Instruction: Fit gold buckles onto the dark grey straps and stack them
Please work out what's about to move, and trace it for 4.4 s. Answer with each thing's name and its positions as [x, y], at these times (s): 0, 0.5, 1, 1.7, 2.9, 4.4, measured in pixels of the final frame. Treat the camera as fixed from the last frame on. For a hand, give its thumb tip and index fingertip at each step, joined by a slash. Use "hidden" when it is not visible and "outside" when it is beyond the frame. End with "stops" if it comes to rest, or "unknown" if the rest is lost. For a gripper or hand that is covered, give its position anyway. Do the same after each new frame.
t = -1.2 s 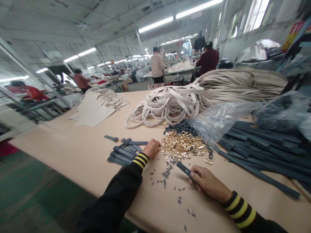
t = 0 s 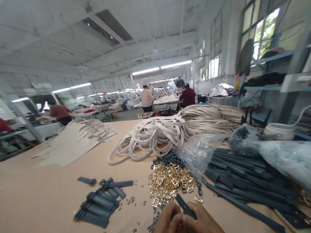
dark grey strap: [186, 208] [187, 208] [187, 212] [185, 221] [180, 213] outside
left hand: [183, 215]/[180, 221] [180, 214]/[179, 216] [181, 212]/[180, 213] [175, 209]/[173, 209] [181, 212]/[184, 215] outside/[189, 223]
right hand: [181, 219]/[181, 218] [182, 220]/[182, 228] [187, 209]/[186, 214] [186, 219]/[184, 223] [187, 215]/[189, 218] [187, 232]/outside

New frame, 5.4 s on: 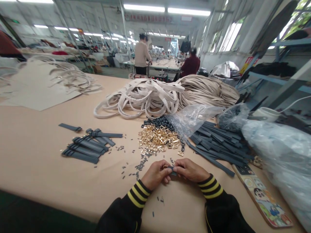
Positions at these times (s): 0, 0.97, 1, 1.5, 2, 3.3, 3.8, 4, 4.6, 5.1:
dark grey strap: [173, 170] [182, 169] [182, 169] [178, 165] [175, 164] [177, 167] [173, 169] stops
small dark keeper loop: hidden [183, 146] [183, 146] [180, 153] [171, 163] [177, 167] [174, 169] [174, 169] stops
left hand: [173, 169]/[171, 170] [170, 164]/[168, 169] [170, 164]/[168, 169] [169, 162]/[168, 167] [168, 163]/[167, 167] [170, 166]/[169, 166] stops
right hand: [173, 169]/[178, 175] [184, 147]/[187, 151] [184, 147]/[187, 151] [179, 155]/[182, 157] [172, 164]/[174, 168] [182, 169]/[181, 171] [177, 171]/[178, 177] [176, 172]/[179, 177] [175, 172]/[180, 180] [173, 171]/[180, 179]

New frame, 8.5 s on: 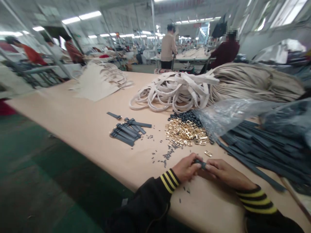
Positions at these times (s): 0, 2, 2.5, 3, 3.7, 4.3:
dark grey strap with gold buckle: [114, 115] [110, 115] [124, 116] [138, 118] [136, 125] [143, 125]
dark grey strap: [237, 156] [237, 156] [237, 156] [237, 156] [239, 163] [216, 150]
left hand: [201, 166]/[202, 163] [122, 117]/[122, 119] unknown

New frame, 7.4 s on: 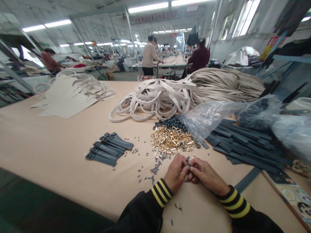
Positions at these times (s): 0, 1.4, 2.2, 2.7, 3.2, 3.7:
dark grey strap: [188, 163] [202, 154] [205, 153] [193, 162] [187, 164] [191, 172]
handful of dark keeper loops: [174, 123] [195, 132] [196, 157] stops
small dark keeper loop: hidden hidden [179, 160] [184, 162] [180, 160] [187, 170]
left hand: [187, 169]/[187, 168] [192, 135]/[196, 133] [180, 165]/[182, 165] [184, 166]/[185, 167] [180, 162]/[177, 160] [186, 171]/[183, 169]
right hand: [188, 167]/[190, 169] [201, 152]/[201, 154] [203, 151]/[203, 154] [195, 164]/[200, 173] [191, 168]/[194, 176] [196, 176]/[201, 182]

